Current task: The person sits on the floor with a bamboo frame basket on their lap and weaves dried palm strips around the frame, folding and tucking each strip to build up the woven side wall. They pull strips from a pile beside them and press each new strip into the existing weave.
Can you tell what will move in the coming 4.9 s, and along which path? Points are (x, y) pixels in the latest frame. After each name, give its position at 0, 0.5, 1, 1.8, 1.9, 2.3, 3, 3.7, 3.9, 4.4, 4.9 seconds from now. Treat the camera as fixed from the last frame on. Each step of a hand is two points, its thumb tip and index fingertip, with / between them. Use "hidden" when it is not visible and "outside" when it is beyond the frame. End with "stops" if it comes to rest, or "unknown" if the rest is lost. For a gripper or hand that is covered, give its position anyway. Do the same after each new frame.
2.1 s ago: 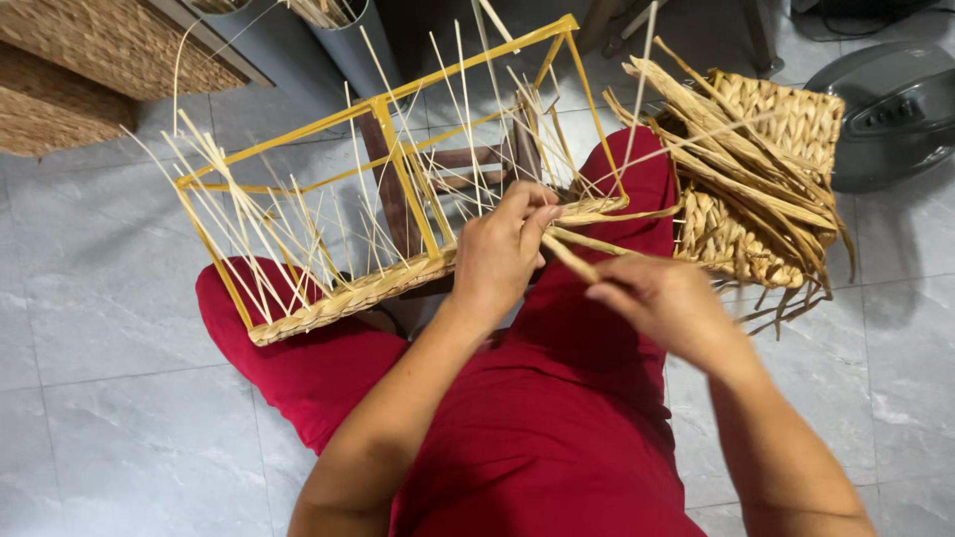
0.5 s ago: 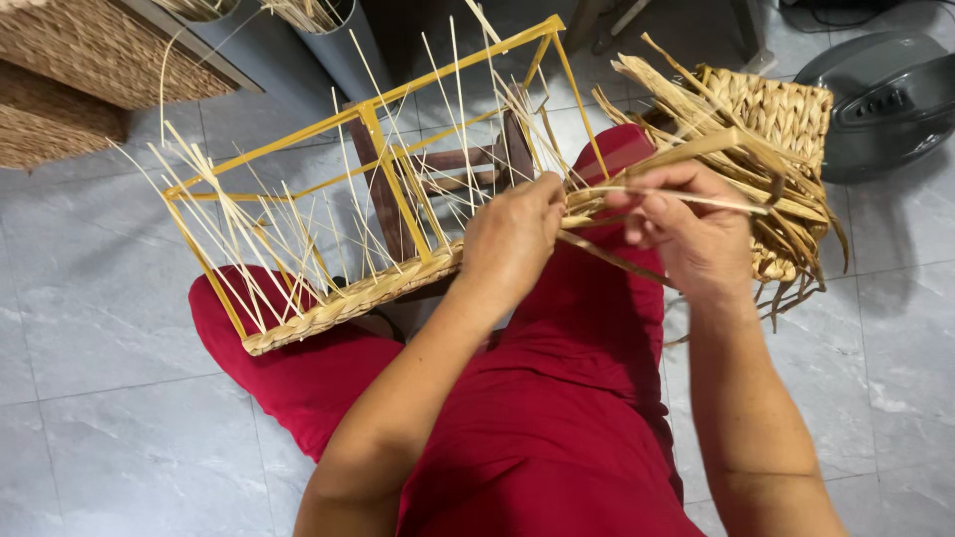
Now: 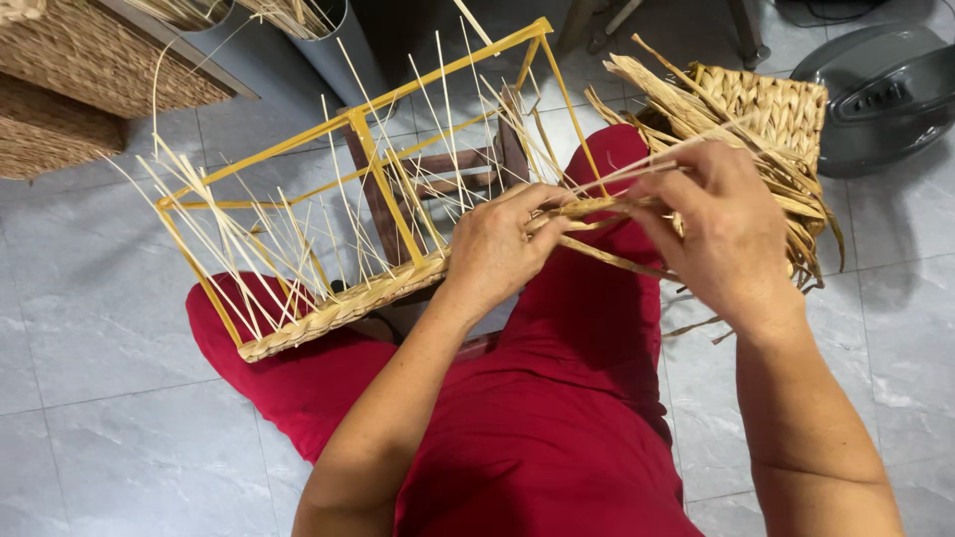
left hand: (561, 216)/(570, 201) (560, 191)/(565, 199) (554, 232)/(542, 209) (586, 223)/(579, 206) (588, 211)/(574, 203) (571, 206)/(561, 192) (576, 194)/(576, 189) (559, 206)/(554, 181) (598, 225)/(585, 197) (582, 192)/(582, 176) (604, 198)/(584, 195)
right hand: (632, 209)/(640, 188) (633, 222)/(637, 205) (633, 238)/(643, 217) (630, 192)/(626, 177) (645, 166)/(644, 153) (583, 208)/(575, 191) (634, 193)/(628, 186) (611, 205)/(621, 193) (611, 199)/(625, 184) (644, 254)/(643, 230) (624, 165)/(625, 154)

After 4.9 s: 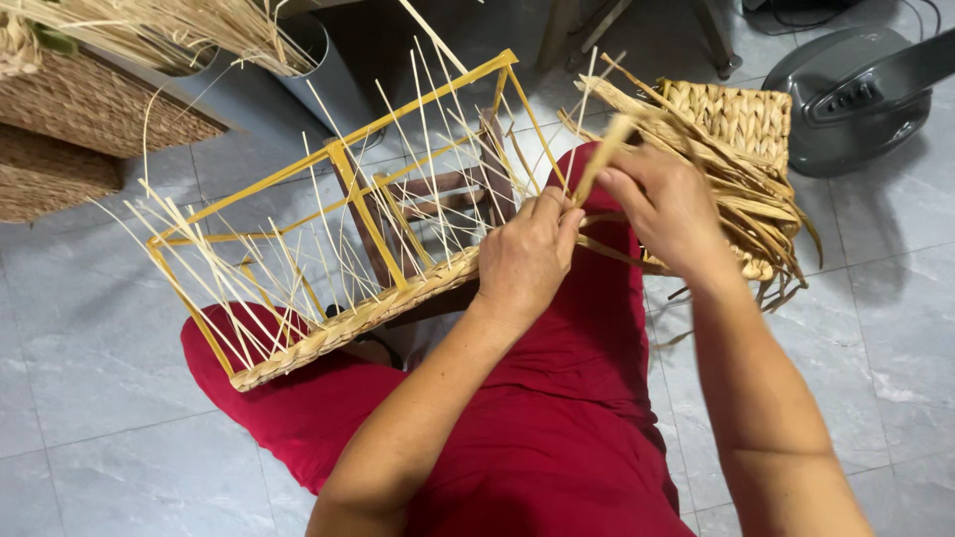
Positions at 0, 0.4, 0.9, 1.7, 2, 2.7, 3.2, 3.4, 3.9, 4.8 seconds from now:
yellow-framed woven basket: (369, 236) (368, 236) (367, 237) (368, 238) (369, 237) (367, 236) (367, 236) (371, 235) (380, 168) (440, 248)
long dried palm strip: hidden hidden hidden hidden hidden hidden hidden hidden (667, 40) (483, 424)
left hand: (581, 214)/(561, 212) (558, 192)/(545, 181) (546, 203)/(535, 182) (550, 238)/(558, 191) (538, 223)/(548, 176) (551, 203)/(564, 177) (589, 192)/(560, 176) (583, 181)/(563, 168) (400, 59)/(371, 43) (330, 392)/(314, 358)
right hand: (598, 181)/(598, 171) (552, 165)/(545, 140) (594, 190)/(589, 172) (662, 168)/(655, 176) (683, 158)/(670, 166) (602, 240)/(605, 209) (569, 192)/(562, 188) (606, 182)/(602, 170) (599, 126)/(563, 124) (597, 271)/(592, 228)

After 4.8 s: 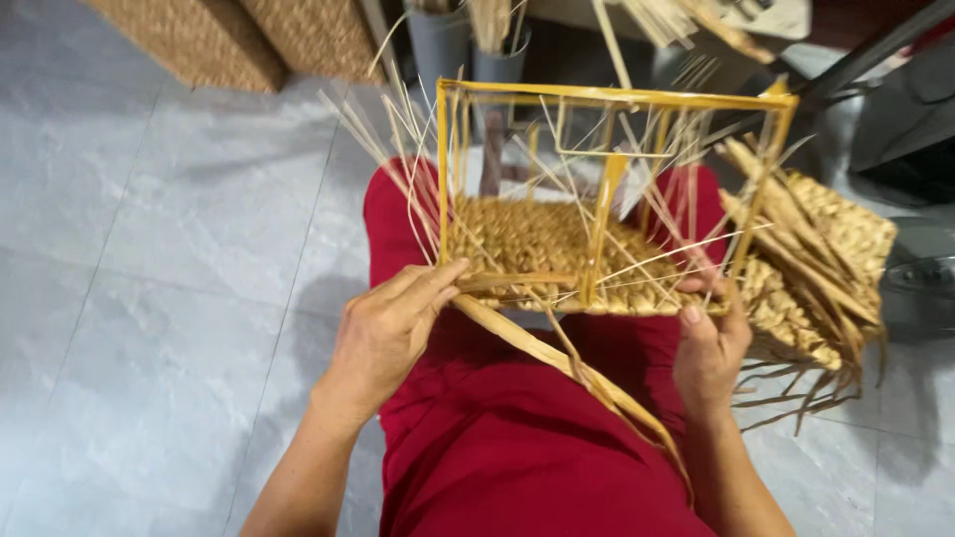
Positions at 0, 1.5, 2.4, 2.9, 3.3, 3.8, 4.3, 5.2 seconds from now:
long dried palm strip: (575, 370) (569, 411) (561, 409) (562, 401) (600, 382) (686, 313) (693, 290) (590, 301)
left hand: (454, 291)/(462, 255) (454, 330)/(469, 302) (473, 315)/(491, 283) (473, 290)/(489, 269) (475, 281)/(482, 266) (486, 292)/(490, 281) (485, 290)/(487, 280) (510, 301)/(506, 289)
right hand: (690, 308)/(697, 272) (498, 286)/(503, 283) (536, 293)/(537, 253) (535, 316)/(538, 305) (574, 387)/(551, 372) (551, 328)/(541, 306) (558, 306)/(555, 287) (560, 272)/(564, 247)

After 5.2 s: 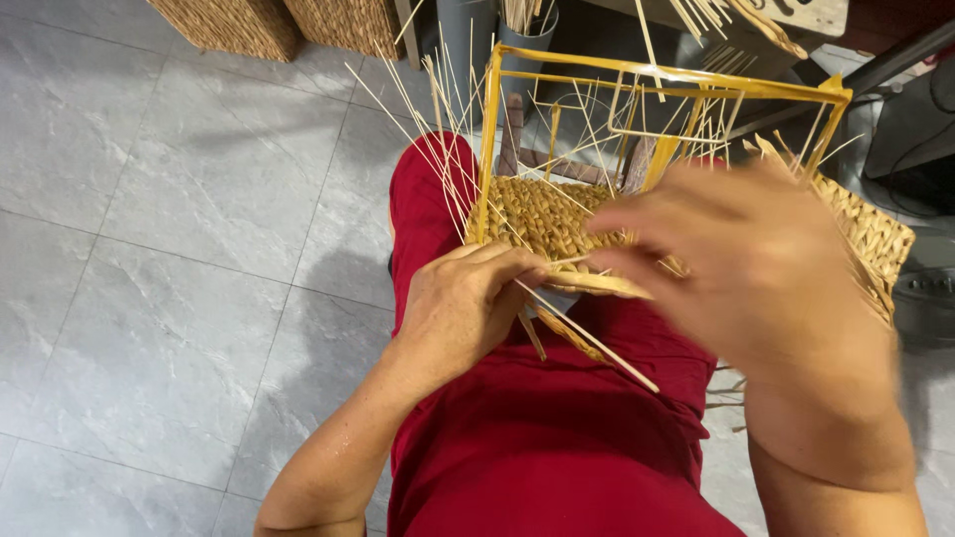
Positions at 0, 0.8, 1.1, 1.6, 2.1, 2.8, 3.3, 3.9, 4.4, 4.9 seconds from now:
yellow-framed woven basket: (615, 213) (613, 214) (607, 213) (607, 212) (611, 216) (609, 222) (613, 223) (609, 222) (600, 223) (587, 217)
long dried palm strip: (627, 286) (597, 300) (640, 330) (634, 320) hidden hidden (646, 393) (627, 394) (613, 413) (611, 411)
left hand: (539, 283)/(535, 272) (526, 262)/(531, 258) (520, 244)/(527, 239) (528, 242)/(530, 247) (549, 294)/(546, 274) (529, 317)/(532, 304) (554, 280)/(552, 269) (506, 289)/(494, 264) (515, 292)/(515, 277) (508, 294)/(502, 286)
right hand: (602, 255)/(610, 230) (606, 319)/(600, 298) (659, 337)/(649, 308) (525, 349)/(552, 309) (599, 295)/(605, 279) (528, 278)/(540, 272) (657, 304)/(612, 295) (577, 298)/(585, 289) (603, 340)/(609, 316) (760, 230)/(779, 215)

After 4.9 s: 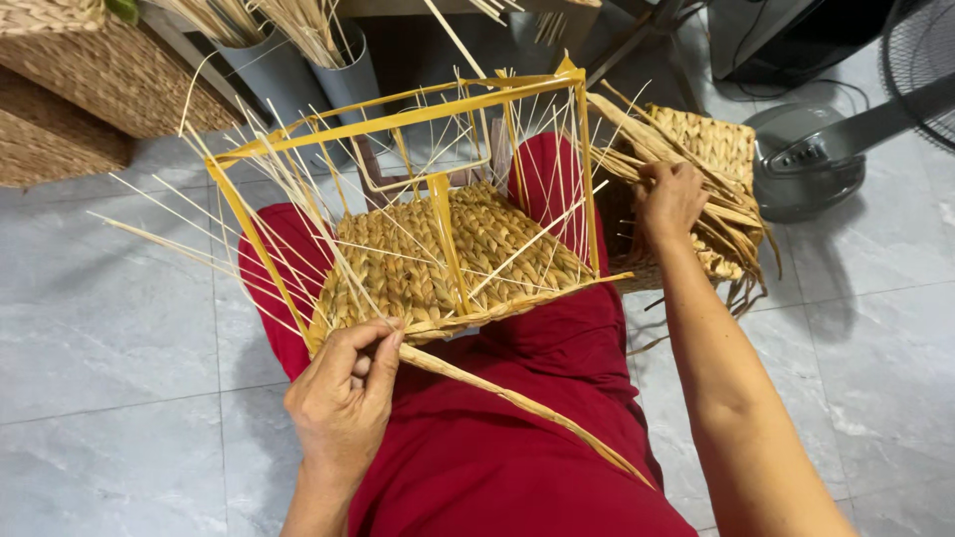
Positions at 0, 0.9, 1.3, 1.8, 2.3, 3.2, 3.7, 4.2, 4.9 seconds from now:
split dried palm strip: hidden hidden (705, 210) (737, 203) (588, 287) (567, 321) (550, 288) (581, 279) (590, 294)
left hand: (395, 332)/(384, 327) (395, 328)/(384, 323) (394, 332)/(384, 324) (462, 381)/(457, 359) (540, 310)/(539, 295) (516, 312)/(517, 295) (457, 342)/(457, 312) (423, 322)/(411, 306) (429, 358)/(417, 351)
right hand: (626, 166)/(635, 147) (686, 145)/(687, 139) (657, 189)/(671, 172) (720, 224)/(719, 218) (633, 307)/(617, 305) (592, 318)/(594, 284) (544, 293)/(537, 283) (483, 316)/(480, 300) (434, 327)/(434, 301)

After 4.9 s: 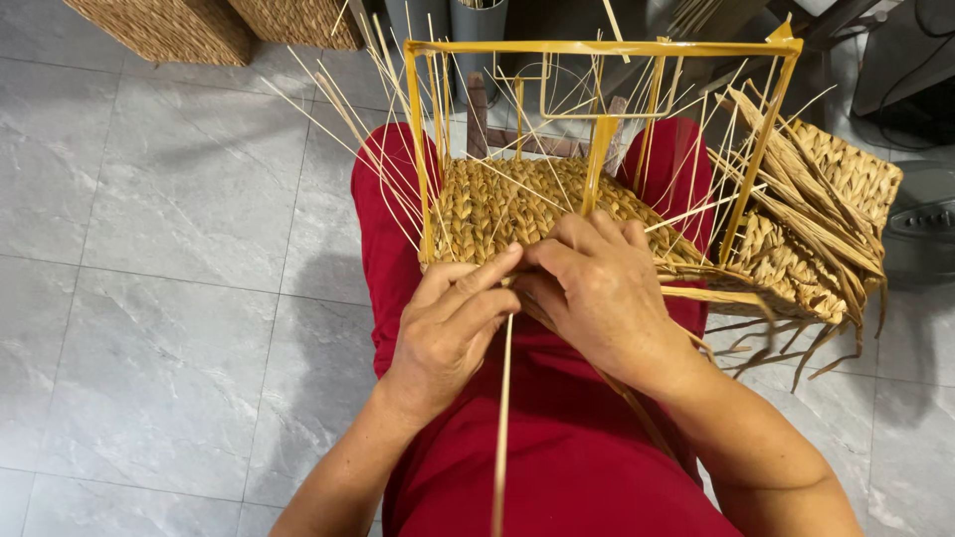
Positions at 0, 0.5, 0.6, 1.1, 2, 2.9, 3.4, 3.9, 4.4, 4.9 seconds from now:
long dried palm strip: (627, 397) (560, 327) (575, 309) (665, 234) (620, 384) (716, 301) (708, 310) (716, 300) hidden hidden
split dried palm strip: (694, 294) (649, 282) (635, 274) (638, 293) (631, 377) (617, 367) (616, 361) (586, 326) (659, 271) (657, 210)
left hand: (512, 311)/(508, 300) (512, 270)/(498, 262) (512, 269)/(512, 251) (520, 260)/(516, 252) (510, 287)/(515, 274) (552, 280)/(555, 271) (524, 268)/(499, 250) (550, 253)/(545, 242) (569, 271)/(571, 257) (556, 258)/(550, 253)
right hand: (523, 284)/(531, 258) (572, 360)/(583, 334) (606, 330)/(606, 312) (608, 401)/(578, 363) (528, 285)/(551, 261) (598, 276)/(604, 265) (606, 288)/(605, 273) (570, 347)/(590, 309) (627, 275)/(622, 251) (598, 307)/(612, 285)

